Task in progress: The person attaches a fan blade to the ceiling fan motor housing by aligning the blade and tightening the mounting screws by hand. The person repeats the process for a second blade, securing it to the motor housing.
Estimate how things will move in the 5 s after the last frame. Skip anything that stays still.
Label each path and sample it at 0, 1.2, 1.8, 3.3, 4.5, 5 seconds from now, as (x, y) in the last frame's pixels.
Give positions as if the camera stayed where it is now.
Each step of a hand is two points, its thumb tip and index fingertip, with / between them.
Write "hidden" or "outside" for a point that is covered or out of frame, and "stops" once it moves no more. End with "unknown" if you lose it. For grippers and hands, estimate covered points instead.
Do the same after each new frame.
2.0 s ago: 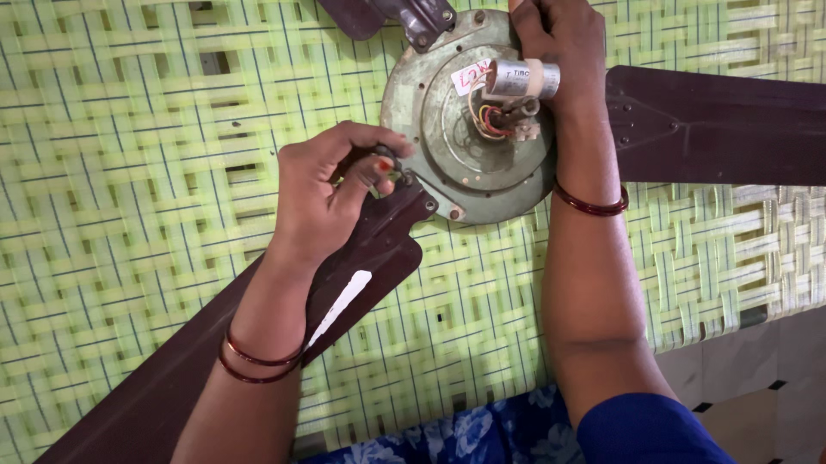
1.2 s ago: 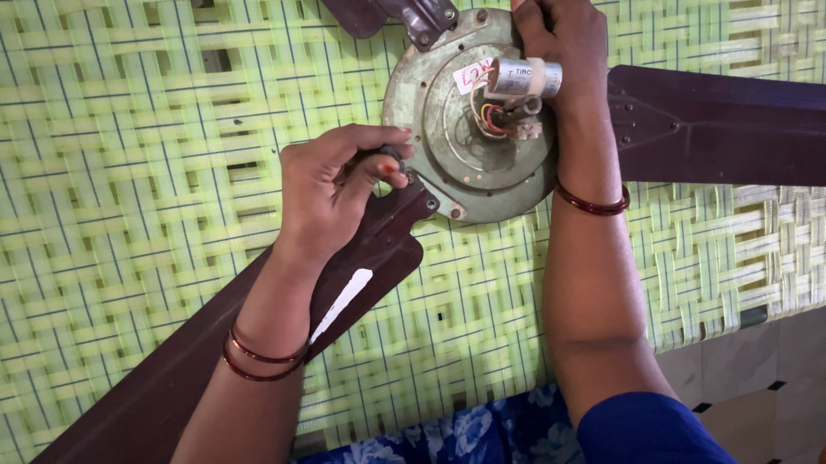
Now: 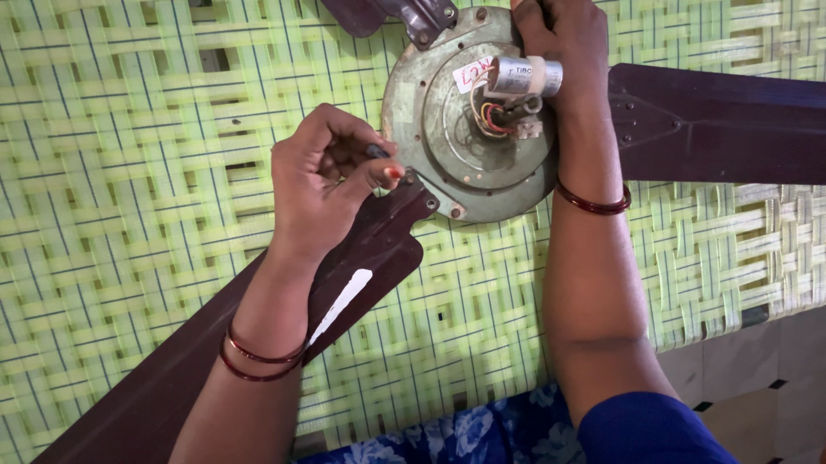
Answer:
left hand: (395, 157)/(375, 143) (403, 172)/(386, 157) (392, 157)/(391, 133) (392, 163)/(397, 144) (387, 150)/(388, 139) (387, 152)/(397, 141)

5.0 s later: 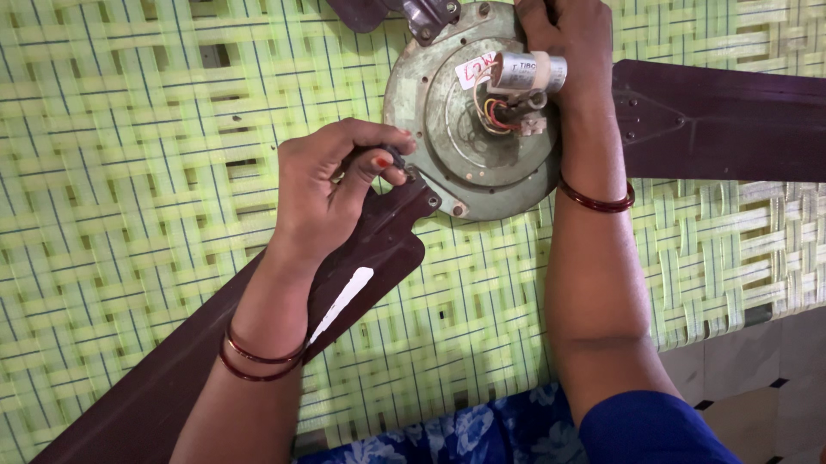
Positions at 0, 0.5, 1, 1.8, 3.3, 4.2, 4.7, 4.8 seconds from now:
small dark screwdriver: (394, 156) (393, 161) (391, 161) (390, 160) (395, 166) (400, 166) (397, 175) (400, 175)
left hand: (390, 148)/(399, 137) (399, 163)/(399, 152) (400, 160)/(385, 158) (406, 166)/(385, 162) (401, 168)/(426, 134) (408, 170)/(421, 152) (408, 177)/(384, 175) (413, 183)/(399, 172)

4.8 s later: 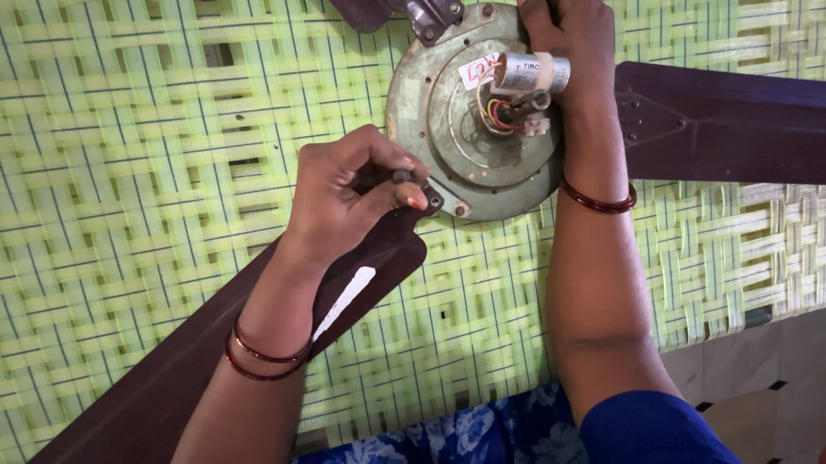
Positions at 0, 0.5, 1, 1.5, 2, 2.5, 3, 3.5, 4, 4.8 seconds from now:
small dark screwdriver: (403, 177) (397, 166) (419, 168) (385, 153) (389, 158) (389, 156) (394, 159) (399, 171) (399, 160) (401, 160)
left hand: (415, 185)/(401, 173) (408, 172)/(399, 164) (413, 168)/(438, 141) (394, 156)/(405, 124) (406, 166)/(414, 127) (405, 159)/(415, 117) (404, 164)/(422, 131) (414, 180)/(402, 165) (405, 161)/(420, 143) (402, 158)/(413, 152)

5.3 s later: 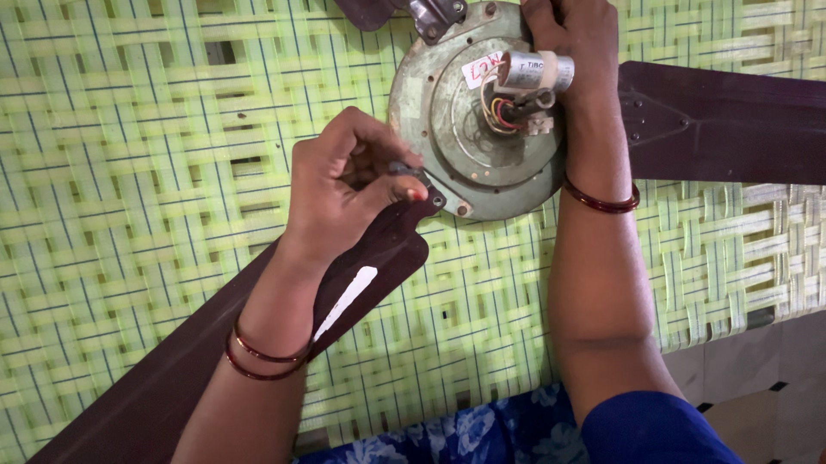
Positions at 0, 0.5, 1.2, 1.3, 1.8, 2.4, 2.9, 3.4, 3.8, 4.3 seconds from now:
small dark screwdriver: (400, 169) hidden hidden hidden hidden hidden hidden hidden (375, 104) hidden
grey-green fan motor housing: (488, 113) (488, 113) (488, 113) (488, 113) (488, 113) (488, 113) (488, 113) (488, 113) (490, 106) (514, 106)
small metal screw: hidden hidden (418, 173) (416, 176) (416, 174) (418, 174) (417, 175) (419, 164) (432, 93) hidden
left hand: (415, 174)/(398, 154) (414, 180)/(402, 172) (412, 187)/(417, 164) (412, 184)/(417, 170) (421, 186)/(406, 170) (415, 185)/(420, 164) (416, 185)/(416, 169) (419, 171)/(405, 155) (429, 103)/(418, 92) outside
right hand: outside/(539, 8) outside/(543, 14) outside/(546, 14) outside/(543, 9) outside/(542, 13) outside/(536, 5) outside/(539, 7) outside outside/(537, 6) (523, 2)/outside

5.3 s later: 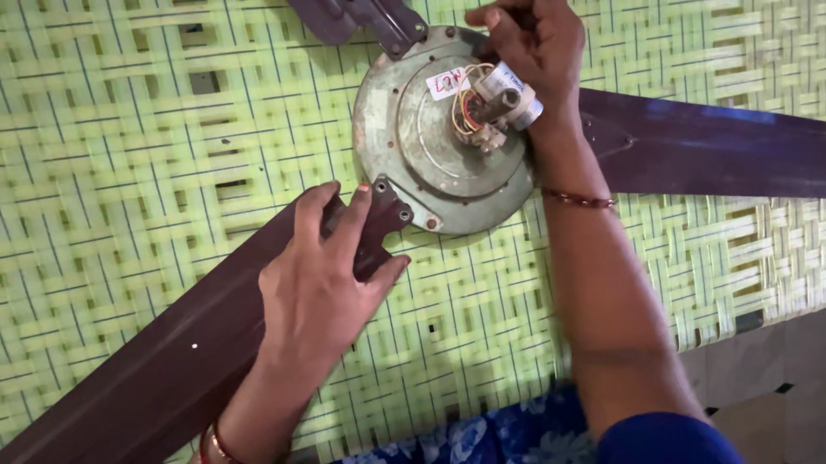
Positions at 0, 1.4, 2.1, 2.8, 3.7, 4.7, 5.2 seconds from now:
grey-green fan motor housing: (447, 131) (443, 153) (443, 153) (442, 151) (445, 151) stops
brown fan blade with white streak: (187, 348) (140, 361) (139, 366) (143, 365) (147, 377) stops
small metal screw: hidden hidden (388, 183) (373, 199) (374, 207) hidden hidden
left hand: (403, 264)/(364, 191) (319, 229)/(286, 192) (343, 224)/(306, 218) (343, 208)/(316, 226) (352, 224)/(320, 200) (352, 227)/(326, 170) (354, 227)/(326, 171)
right hand: (496, 15)/(494, 14) (592, 31)/(604, 38) (401, 185)/(399, 173) (387, 204)/(382, 189) (390, 213)/(380, 202) (381, 223)/(391, 207) (399, 210)/(382, 205)

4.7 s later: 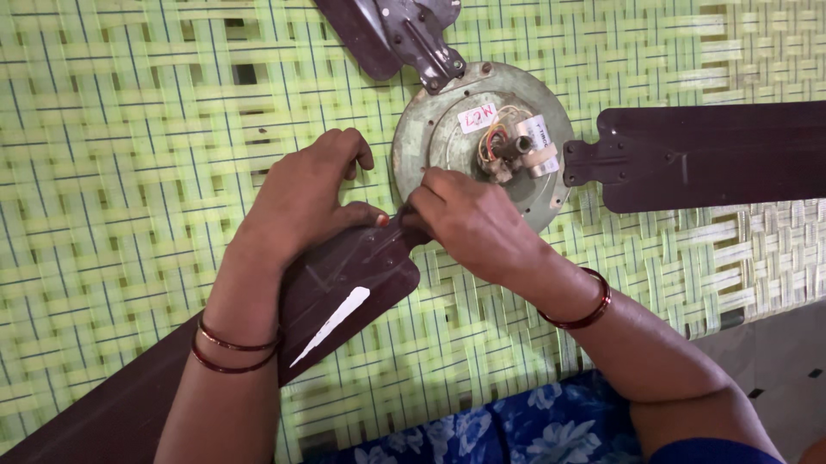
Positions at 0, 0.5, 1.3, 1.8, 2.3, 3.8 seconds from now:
right hand: (412, 220)/(421, 204) (430, 208)/(414, 203) stops

